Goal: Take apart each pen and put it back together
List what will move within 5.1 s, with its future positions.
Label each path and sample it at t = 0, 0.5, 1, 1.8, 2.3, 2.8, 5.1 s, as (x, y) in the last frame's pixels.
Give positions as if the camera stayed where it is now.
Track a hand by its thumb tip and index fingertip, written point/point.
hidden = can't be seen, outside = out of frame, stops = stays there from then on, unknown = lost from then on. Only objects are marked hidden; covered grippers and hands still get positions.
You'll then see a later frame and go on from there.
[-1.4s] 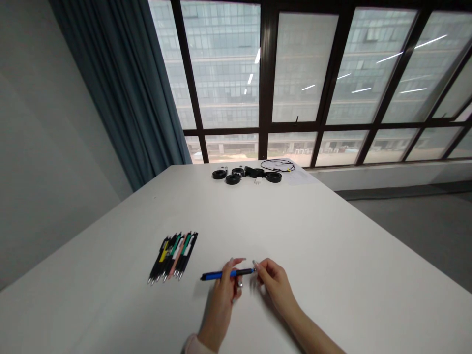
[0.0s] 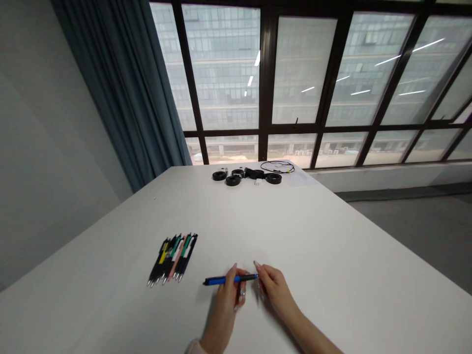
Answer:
left hand: (236, 262)/(244, 276) (239, 262)/(244, 273) (239, 261)/(243, 268) (237, 260)/(244, 268) (238, 261)/(245, 269) (237, 262)/(245, 268) (237, 260)/(245, 264)

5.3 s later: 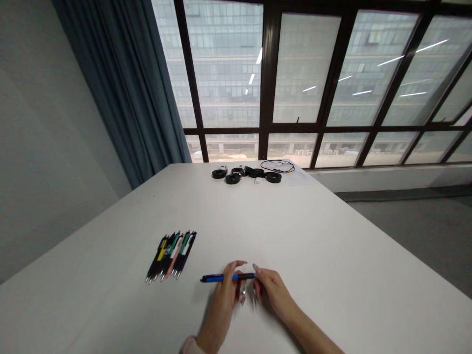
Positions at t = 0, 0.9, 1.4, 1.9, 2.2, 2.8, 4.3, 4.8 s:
right hand: (256, 264)/(256, 295) (253, 266)/(255, 291) (259, 261)/(258, 298) (253, 265)/(257, 274) (255, 265)/(251, 264) (253, 265)/(255, 279) (252, 267)/(255, 285) (251, 267)/(253, 286)

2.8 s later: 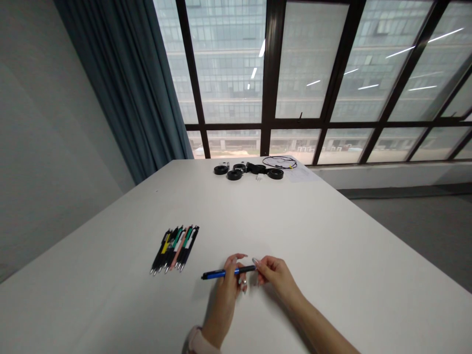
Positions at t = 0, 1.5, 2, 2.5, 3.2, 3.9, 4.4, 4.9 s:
blue pen with black grip: (229, 272) (230, 271) (230, 271) (231, 270) (236, 262) (274, 230) (300, 226) (301, 229)
right hand: (254, 259)/(257, 273) (254, 261)/(257, 279) (253, 261)/(255, 280) (255, 258)/(257, 278) (256, 257)/(252, 261) (287, 234)/(282, 235) (311, 234)/(308, 232) (309, 240)/(309, 237)

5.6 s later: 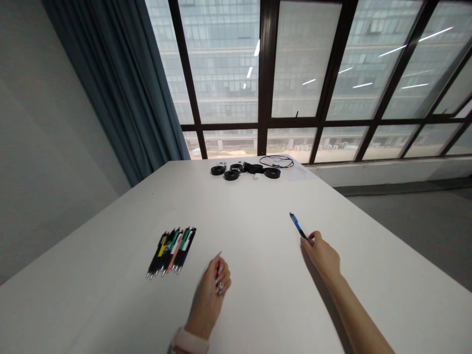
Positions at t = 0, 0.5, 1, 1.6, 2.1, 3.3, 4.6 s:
black pen with white label: (187, 250) (187, 250) (187, 250) (186, 247) (194, 248) (237, 250) (242, 264)
left hand: (223, 252)/(216, 270) (215, 251)/(215, 266) (184, 257)/(179, 252) (183, 255)/(178, 254) (189, 255)/(186, 251) (231, 262)/(227, 269) (233, 267)/(234, 276)
right hand: (305, 238)/(309, 240) (306, 239)/(310, 239) (306, 239)/(310, 241) (305, 236)/(311, 238) (304, 234)/(307, 234) (271, 246)/(271, 256) (237, 297)/(238, 261)

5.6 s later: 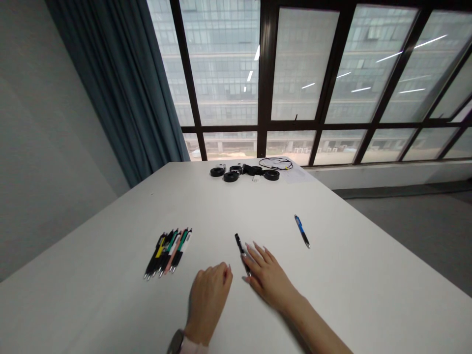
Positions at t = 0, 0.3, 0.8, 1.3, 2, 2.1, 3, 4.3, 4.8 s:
black pen with white label: (243, 255) (244, 255) (244, 255) (244, 255) (244, 254) (244, 255) (236, 252) (224, 256) (225, 258)
right hand: (247, 278)/(240, 258) (245, 278)/(243, 256) (258, 255)/(257, 266) (266, 249)/(268, 269) (242, 269)/(249, 270) (242, 269)/(249, 270) (247, 259)/(251, 285) (243, 272)/(244, 281) (241, 275)/(242, 272)

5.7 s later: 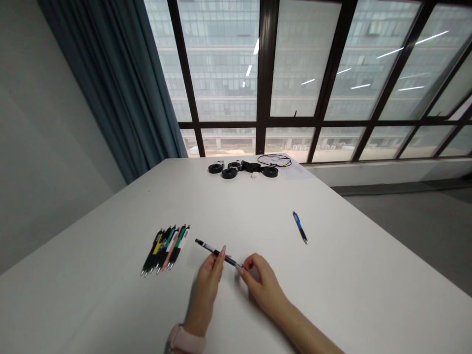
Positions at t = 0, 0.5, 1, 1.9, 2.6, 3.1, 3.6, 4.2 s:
black pen with white label: (218, 254) (214, 252) (204, 251) (226, 258) (244, 247) (242, 244) stops
thin pen ink refill: hidden hidden (237, 257) (252, 244) (250, 245) (249, 245) (245, 246) (245, 246)
left hand: (225, 249)/(224, 262) (222, 249)/(222, 259) (213, 247)/(218, 248) (232, 254)/(223, 275) (246, 243)/(241, 252) (245, 241)/(238, 248) (239, 241)/(235, 251) (229, 263)/(226, 278)
right hand: (241, 269)/(244, 272) (243, 266)/(239, 267) (250, 256)/(250, 262) (262, 250)/(259, 252) (256, 255)/(253, 256) (253, 260)/(250, 258) (257, 255)/(254, 255) (254, 255)/(249, 255)

